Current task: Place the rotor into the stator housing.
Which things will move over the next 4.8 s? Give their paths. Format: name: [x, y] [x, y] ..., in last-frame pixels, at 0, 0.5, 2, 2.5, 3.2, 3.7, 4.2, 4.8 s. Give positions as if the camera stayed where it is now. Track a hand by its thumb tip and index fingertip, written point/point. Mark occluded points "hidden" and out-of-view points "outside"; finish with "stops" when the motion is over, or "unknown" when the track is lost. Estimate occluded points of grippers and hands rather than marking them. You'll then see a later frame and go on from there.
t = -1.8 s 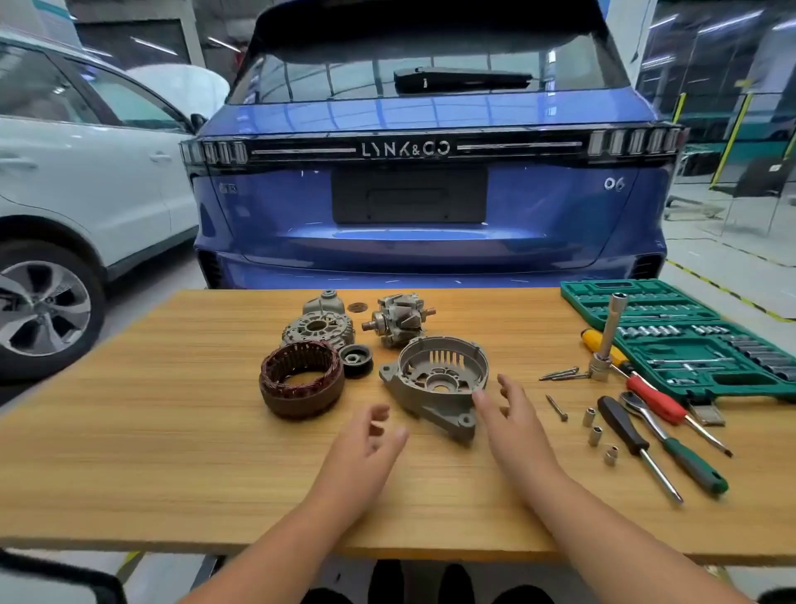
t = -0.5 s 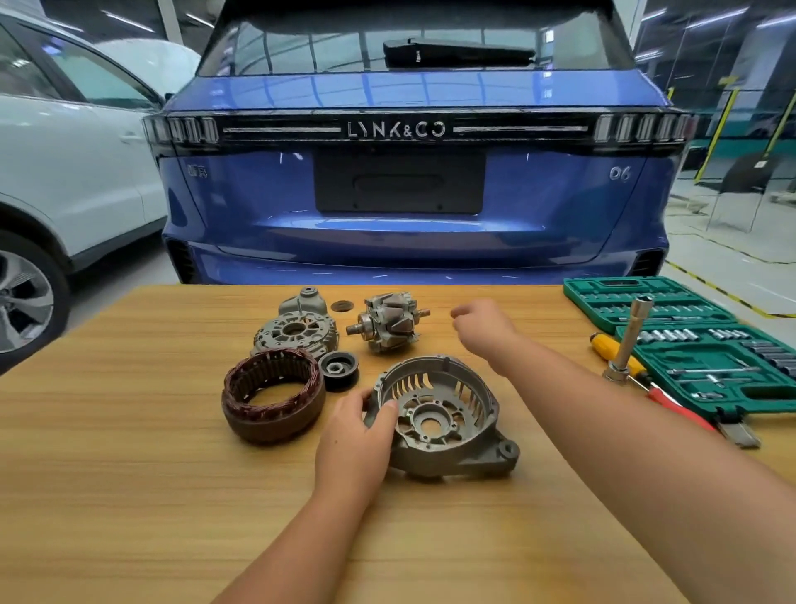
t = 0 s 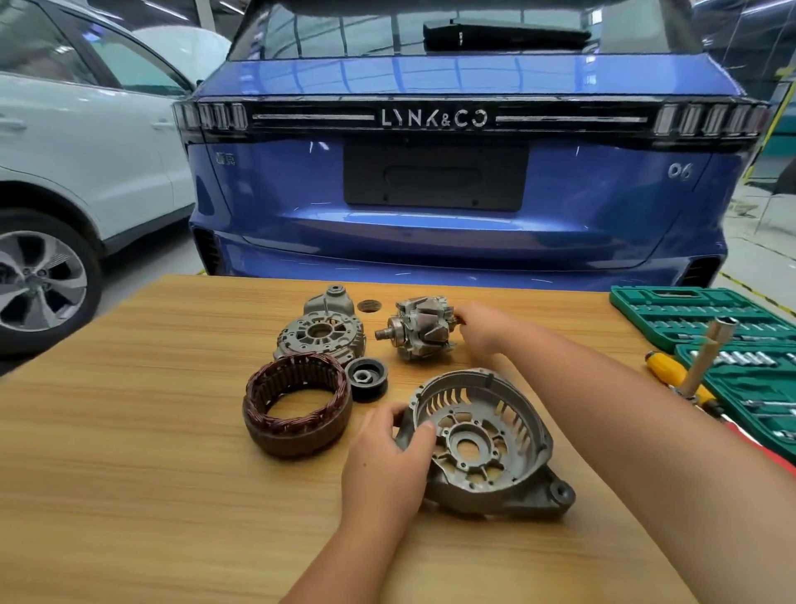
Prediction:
gray metal stator housing: [479, 442] [483, 449] [487, 456] [493, 482] [492, 481] [490, 495] [486, 493] [488, 499]
metal rotor with shaft: [423, 328] [424, 337] [484, 338] [485, 423] [490, 424] [486, 438] [480, 430] [489, 438]
left hand: [427, 415]/[421, 412] [425, 413]/[422, 407] [410, 404]/[424, 448] [411, 405]/[419, 457] [421, 423]/[418, 455] [413, 437]/[424, 463] [409, 436]/[426, 463] [475, 400]/[444, 440]
right hand: [464, 337]/[453, 323] [451, 348]/[469, 361] [477, 277]/[524, 281] [477, 365]/[516, 369] [479, 371]/[521, 373] [478, 386]/[523, 386] [503, 354]/[492, 364] [501, 387]/[490, 434]

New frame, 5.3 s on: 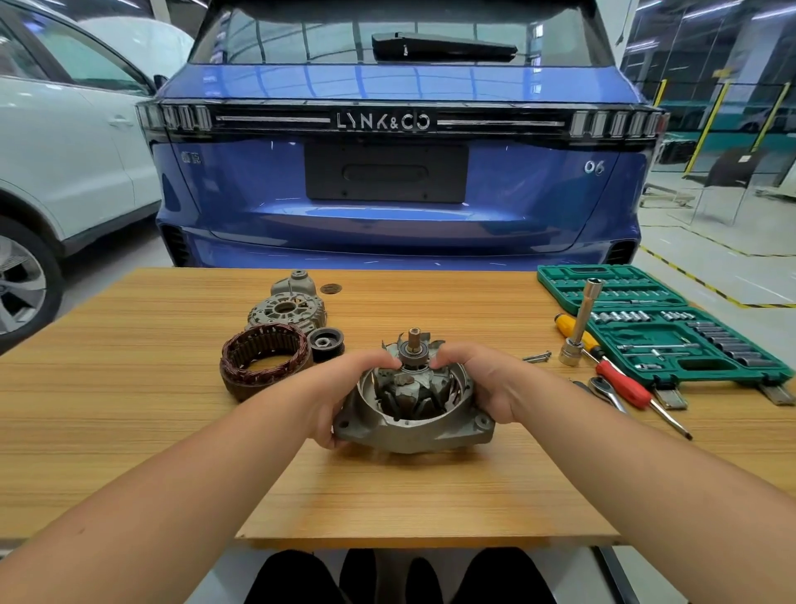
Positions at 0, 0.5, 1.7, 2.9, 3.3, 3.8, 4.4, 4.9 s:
gray metal stator housing: [414, 421] [415, 408] [411, 408] [414, 407] [409, 407] [422, 402] [417, 367] [425, 373]
metal rotor with shaft: [413, 379] [416, 377] [414, 379] [417, 379] [411, 382] [427, 409] [426, 397] [433, 407]
left hand: [403, 366]/[381, 391] [407, 371]/[384, 368] [401, 382]/[395, 363] [405, 378]/[391, 364] [393, 393]/[385, 368] [413, 431]/[385, 363] [413, 425]/[386, 344] [416, 436]/[386, 347]
right hand: [425, 367]/[425, 381] [428, 376]/[428, 347] [427, 378]/[425, 362] [432, 379]/[429, 361] [425, 388]/[427, 360] [440, 440]/[442, 354] [435, 432]/[433, 332] [439, 435]/[448, 334]

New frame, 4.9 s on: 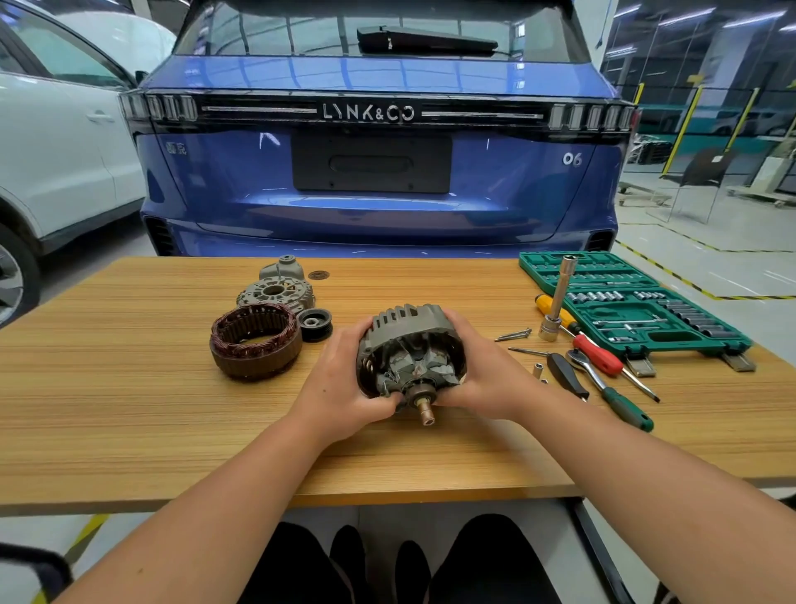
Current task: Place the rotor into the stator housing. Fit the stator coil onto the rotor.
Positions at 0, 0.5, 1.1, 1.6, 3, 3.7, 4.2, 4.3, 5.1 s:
gray metal stator housing: [410, 341] [415, 344] [404, 337] [409, 339] [404, 380] [400, 386] [400, 386] [399, 385] [401, 413]
metal rotor with shaft: [418, 374] [418, 381] [412, 364] [418, 371] [404, 360] [402, 359] stops
copper stator coil ring: [255, 340] [255, 340] [255, 340] [255, 340] [255, 340] [255, 340] [256, 337] [257, 340] [400, 331]
left hand: [402, 399]/[373, 318] [401, 406]/[379, 321] [396, 385]/[366, 310] [400, 396]/[372, 315] [391, 359]/[381, 339] [372, 338]/[351, 321] [283, 360]/[242, 343] [283, 360]/[243, 348] [420, 346]/[365, 266]
right hand: [424, 399]/[432, 305] [426, 404]/[442, 310] [421, 392]/[424, 299] [421, 398]/[431, 305] [419, 374]/[409, 342] [420, 354]/[416, 337] [436, 305]/[444, 311] [434, 303]/[440, 311] [446, 282]/[421, 262]

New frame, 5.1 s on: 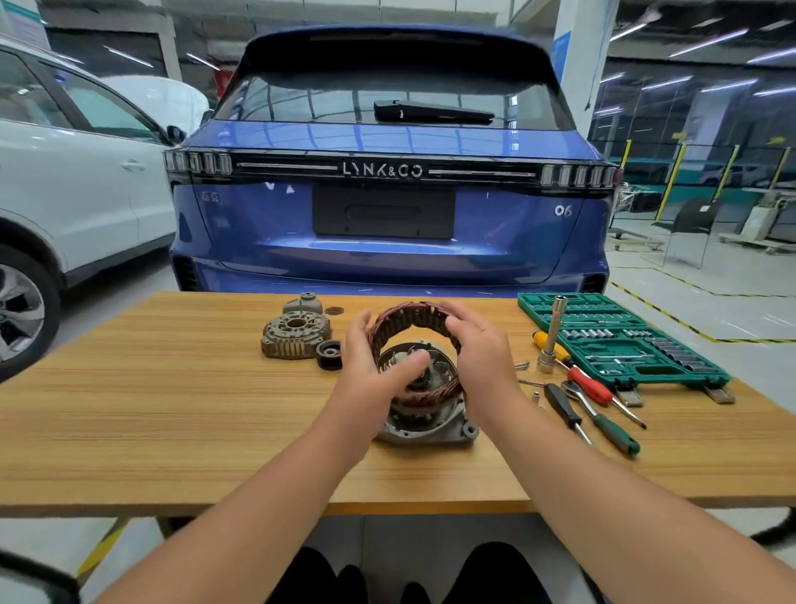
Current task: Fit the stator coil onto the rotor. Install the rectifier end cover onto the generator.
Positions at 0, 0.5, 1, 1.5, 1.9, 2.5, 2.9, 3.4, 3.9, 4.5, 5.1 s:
gray metal stator housing: [425, 421] [425, 421] [425, 421] [425, 421] [425, 421] [425, 421] [410, 405] [403, 410] [397, 408] [396, 414] [397, 419]
copper stator coil ring: [417, 355] [415, 375] [416, 383] [412, 385] [410, 391] [410, 387] [408, 398] stops
left hand: [434, 365]/[388, 302] [386, 326]/[393, 336] [388, 340]/[378, 335] [372, 338]/[381, 363] [371, 344]/[385, 377] [374, 340]/[378, 367] [322, 348]/[320, 360] [287, 327]/[245, 333] [298, 336]/[259, 340] [319, 365]/[287, 327] [300, 313]/[293, 330]
right hand: [453, 317]/[432, 299] [448, 341]/[431, 324] [446, 350]/[434, 329] [441, 338]/[433, 349] [448, 345]/[431, 362] [446, 342]/[432, 358] [466, 341]/[436, 367] [461, 366]/[442, 371] [457, 363]/[434, 379] [457, 365]/[437, 384] [458, 359]/[438, 369]

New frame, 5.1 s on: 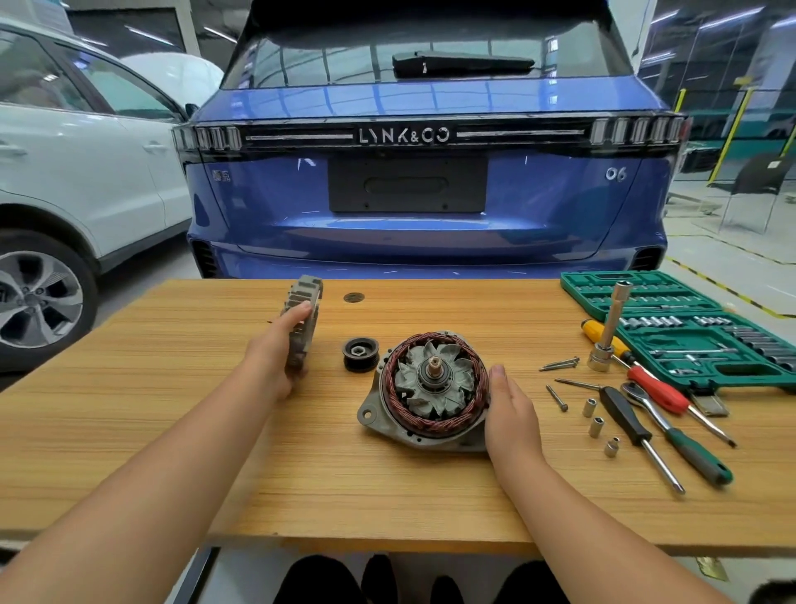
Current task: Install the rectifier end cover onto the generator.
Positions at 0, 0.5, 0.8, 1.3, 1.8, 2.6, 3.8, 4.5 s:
gray metal stator housing: [425, 435] [447, 452] stops
gray vented rectifier end cover: [302, 321] [390, 317] [414, 354] [411, 369] [422, 379] [425, 379] [432, 382] [434, 381]
left hand: [312, 307]/[306, 324] [444, 364]/[369, 313] [390, 325]/[334, 307] [352, 326]/[362, 323] [363, 338]/[369, 336] [390, 374]/[394, 361] [394, 372]/[390, 358] [397, 376]/[395, 363]
right hand: [498, 362]/[473, 371] [398, 294]/[433, 279] [443, 335]/[459, 296] [431, 309]/[442, 299] [444, 320]/[443, 316] [432, 312]/[440, 316] [435, 309]/[440, 318] [436, 312]/[441, 330]

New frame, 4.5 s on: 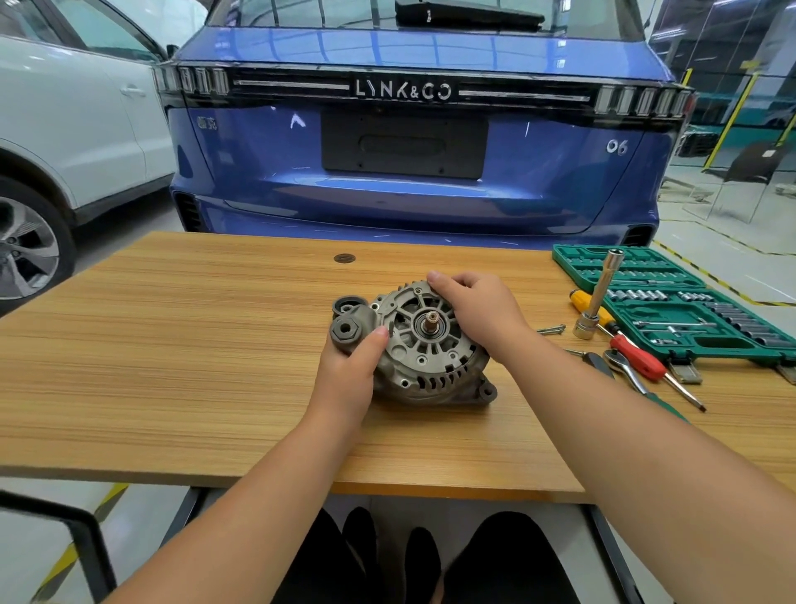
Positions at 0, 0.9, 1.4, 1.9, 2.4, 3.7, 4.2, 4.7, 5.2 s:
left hand: [387, 329]/[386, 318] [361, 301]/[380, 337] [384, 324]/[387, 330] [370, 300]/[389, 313] [385, 269]/[402, 301] [407, 348]/[373, 309] [371, 325]/[377, 321] [380, 328]/[371, 306] [391, 323]/[379, 304]
right hand: [429, 269]/[433, 288] [454, 292]/[446, 303] [468, 314]/[469, 306] [485, 302]/[463, 303] [496, 254]/[489, 262] [500, 319]/[504, 324] [471, 336]/[489, 314] [484, 330]/[472, 300] [472, 366]/[473, 312]

